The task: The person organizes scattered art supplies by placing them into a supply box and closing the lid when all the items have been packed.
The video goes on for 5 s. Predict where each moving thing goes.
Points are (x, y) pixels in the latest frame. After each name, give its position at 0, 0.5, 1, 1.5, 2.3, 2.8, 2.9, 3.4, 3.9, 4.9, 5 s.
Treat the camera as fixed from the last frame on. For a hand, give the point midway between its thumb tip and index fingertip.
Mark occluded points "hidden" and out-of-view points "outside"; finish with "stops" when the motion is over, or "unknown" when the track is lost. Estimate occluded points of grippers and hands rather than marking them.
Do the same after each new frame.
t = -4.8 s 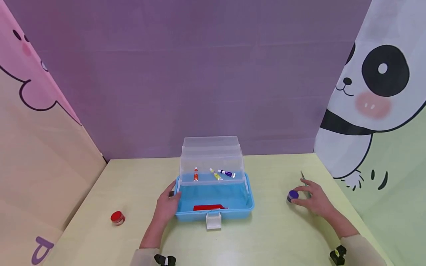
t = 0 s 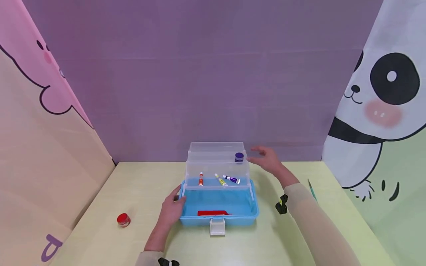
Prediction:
left hand: (178, 189) (178, 188) (178, 188) (177, 189) (178, 188) (178, 188) (177, 188) (176, 188) (166, 187) (131, 202) (129, 203)
right hand: (243, 153) (248, 157) (248, 170) (247, 179) (244, 187) stops

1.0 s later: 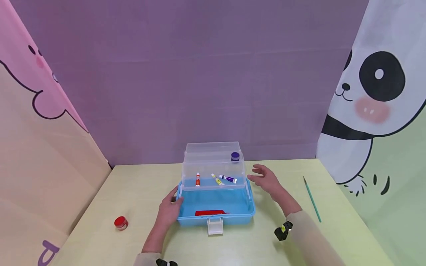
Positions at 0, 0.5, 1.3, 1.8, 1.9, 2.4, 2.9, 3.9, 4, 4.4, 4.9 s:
left hand: (175, 189) (174, 190) (175, 189) (175, 190) (175, 189) (174, 189) (163, 189) (128, 204) (126, 206) (122, 211) (118, 218)
right hand: (244, 169) (243, 179) (241, 187) stops

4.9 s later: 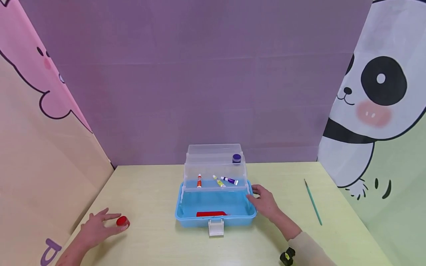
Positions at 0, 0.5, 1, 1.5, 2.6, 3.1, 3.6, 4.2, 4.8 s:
red paint jar: (123, 222) (123, 222) (124, 220) (132, 212) (166, 185) (178, 173) (188, 159) (191, 153) (191, 158)
left hand: (120, 217) (121, 219) (122, 217) (130, 208) (162, 182) (175, 170) (184, 159) (186, 152) (186, 151)

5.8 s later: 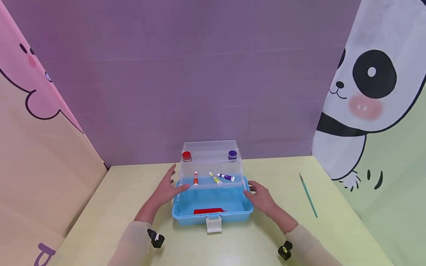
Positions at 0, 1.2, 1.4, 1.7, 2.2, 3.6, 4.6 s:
teal paintbrush: (308, 195) (308, 195) (308, 195) (308, 195) (308, 195) (309, 195) (298, 188)
left hand: (177, 174) (177, 187) stops
right hand: (238, 186) (238, 186) (238, 186) (238, 186) (248, 185) (308, 203) (299, 192)

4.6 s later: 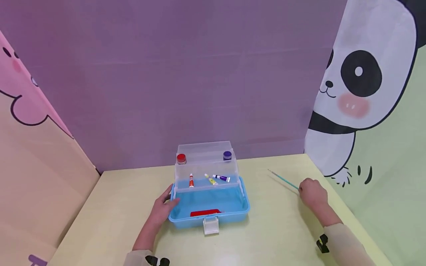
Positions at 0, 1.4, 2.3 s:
teal paintbrush: (293, 185) (229, 141) (210, 140)
right hand: (293, 190) (231, 143) (216, 140)

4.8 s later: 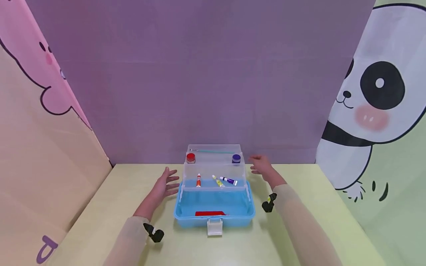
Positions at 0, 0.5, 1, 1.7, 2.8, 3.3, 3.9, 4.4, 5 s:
blue supply box with clear lid: (214, 193) (214, 193) (215, 193) (215, 191) (216, 180) (216, 182) (216, 184) (216, 187) (215, 189)
left hand: (168, 168) (173, 161) (175, 161) (174, 155) (175, 147) (175, 153) (175, 165) (176, 181) (178, 191)
right hand: (243, 158) (238, 163) (235, 167) (236, 160) (239, 151) (242, 154) (243, 164) (241, 180) (241, 190)

